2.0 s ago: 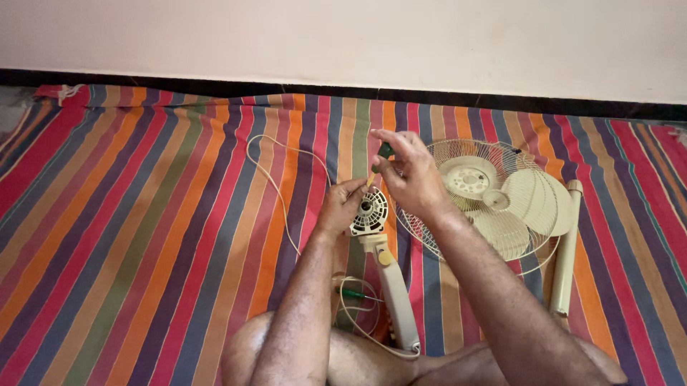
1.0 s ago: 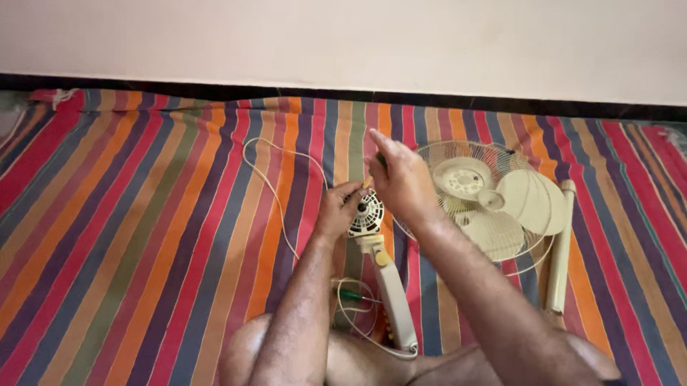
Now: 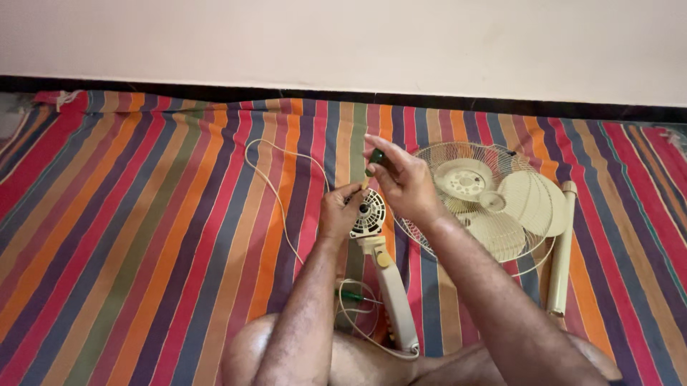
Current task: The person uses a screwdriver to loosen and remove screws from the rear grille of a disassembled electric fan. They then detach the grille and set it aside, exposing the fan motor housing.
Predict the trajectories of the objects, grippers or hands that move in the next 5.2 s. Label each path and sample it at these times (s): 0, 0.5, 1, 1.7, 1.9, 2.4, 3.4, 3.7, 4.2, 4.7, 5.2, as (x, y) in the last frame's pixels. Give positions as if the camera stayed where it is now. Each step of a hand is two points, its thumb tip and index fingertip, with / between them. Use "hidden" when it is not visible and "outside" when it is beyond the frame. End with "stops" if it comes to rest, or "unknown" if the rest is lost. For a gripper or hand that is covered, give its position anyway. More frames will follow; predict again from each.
right hand: (370, 165)/(366, 132) (369, 169)/(368, 140) (364, 160)/(369, 131) (359, 160)/(358, 134) (367, 157)/(366, 129) (362, 163)/(356, 135) (384, 172)/(379, 168) (386, 179)/(369, 180) (370, 175)/(387, 175) (381, 179)/(377, 178) (373, 182)/(386, 176)

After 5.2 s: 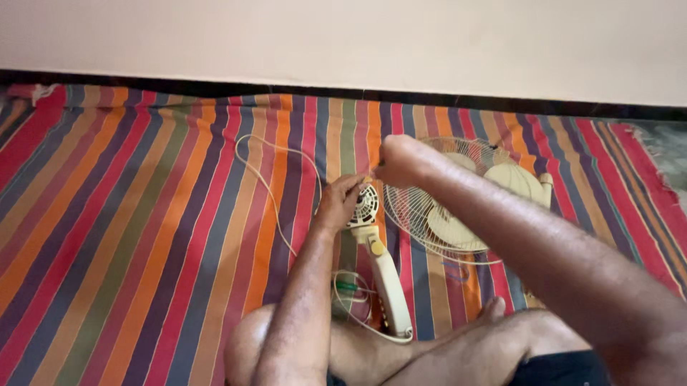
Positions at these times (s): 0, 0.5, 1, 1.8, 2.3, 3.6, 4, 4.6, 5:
screwdriver with green handle and yellow shaft: (375, 173) (369, 173) (374, 168) (371, 173) (368, 175) (371, 178) (420, 195) (410, 217) (419, 209)
left hand: (361, 185)/(365, 175) (364, 183)/(366, 174) (365, 184)/(367, 176) (363, 184)/(366, 175) (365, 182)/(366, 174) (362, 189)/(366, 180) (356, 196)/(361, 172) (351, 197)/(344, 180) (342, 195)/(344, 181)
right hand: (374, 174)/(386, 168) (382, 168)/(368, 161) (373, 172)/(377, 169) (387, 170)/(371, 170) (369, 169)/(376, 166) (396, 166)/(371, 173) (430, 205)/(427, 194) (424, 228)/(420, 219) (429, 219)/(428, 211)

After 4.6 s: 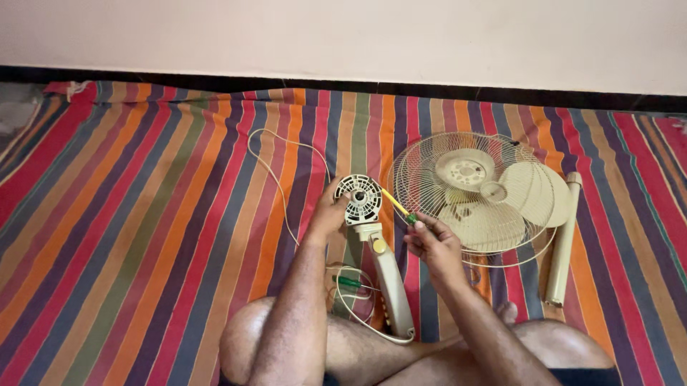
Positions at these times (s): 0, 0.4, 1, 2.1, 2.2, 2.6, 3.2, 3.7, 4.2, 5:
screwdriver with green handle and yellow shaft: (407, 214) (415, 207) (410, 202) (382, 193) (372, 188) (359, 171) (364, 170) (363, 169) (356, 164) (353, 165)
left hand: (349, 192)/(343, 176) (340, 191)/(343, 176) (348, 193)/(353, 185) (347, 192)/(353, 185) (347, 193)/(352, 187) (347, 193)/(350, 186) (359, 194)/(365, 175) (356, 190)/(363, 179) stops
right hand: (420, 227)/(417, 217) (425, 218)/(425, 209) (417, 212)/(418, 202) (389, 195)/(391, 189) (377, 187)/(379, 180) (359, 170)/(359, 155) (358, 166)/(363, 139) (360, 169)/(352, 139) (347, 162)/(348, 132) (343, 167)/(334, 132)

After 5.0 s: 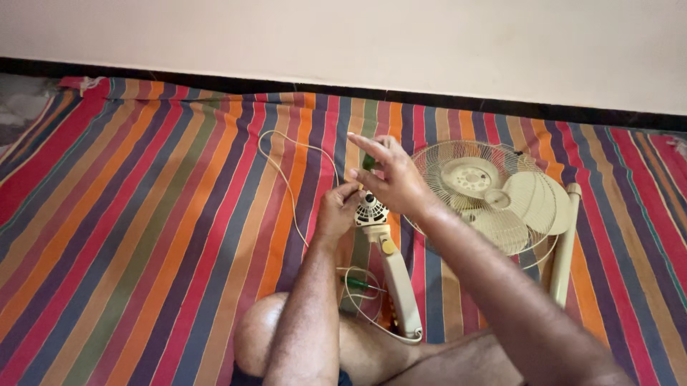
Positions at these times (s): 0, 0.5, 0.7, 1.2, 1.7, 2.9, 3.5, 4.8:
screwdriver with green handle and yellow shaft: (366, 167) (361, 170) (361, 169) (363, 172) (359, 188) (359, 196) (368, 185) (403, 193)
left hand: (364, 192)/(368, 187) (363, 194)/(366, 186) (363, 192)/(365, 186) (363, 192)/(365, 184) (363, 199)/(360, 185) (361, 209)/(360, 180) (363, 199)/(365, 186) (370, 205)/(368, 183)
right hand: (356, 169)/(350, 134) (354, 167)/(352, 141) (353, 169)/(344, 137) (354, 169)/(353, 142) (352, 174)/(362, 171) (373, 188)/(377, 188) (383, 180)/(386, 181) (403, 188)/(412, 195)

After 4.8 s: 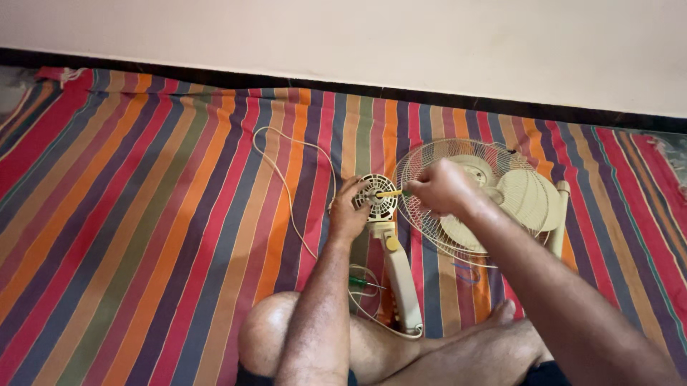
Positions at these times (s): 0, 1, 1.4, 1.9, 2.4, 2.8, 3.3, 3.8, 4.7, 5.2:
screwdriver with green handle and yellow shaft: (405, 192) (388, 184) (382, 185) (381, 184) (386, 181) (381, 177) (386, 173) (386, 171) (390, 173) (384, 169)
right hand: (405, 187)/(413, 193) (392, 187)/(393, 184) (401, 188)/(401, 187) (394, 182)/(378, 171) (391, 178)/(396, 182) (384, 177)/(377, 170) (385, 171)/(387, 143) (380, 162)/(394, 138) (396, 162)/(396, 140) (384, 159)/(387, 139)

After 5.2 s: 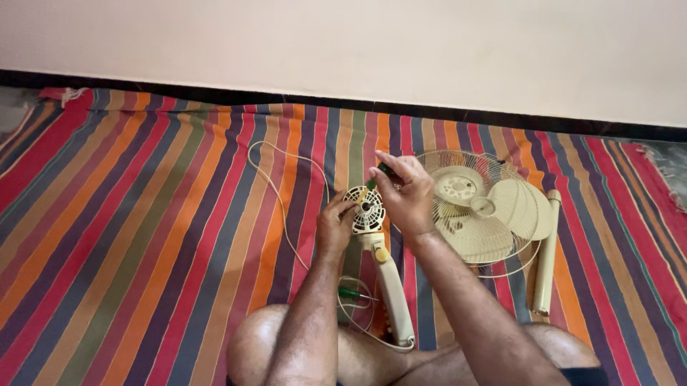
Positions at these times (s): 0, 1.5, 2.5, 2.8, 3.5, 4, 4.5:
right hand: (373, 173)/(375, 154) (374, 173)/(374, 153) (373, 171)/(371, 159) (382, 173)/(378, 160) (386, 175)/(385, 165) (386, 170)/(382, 158) (384, 167)/(379, 160)

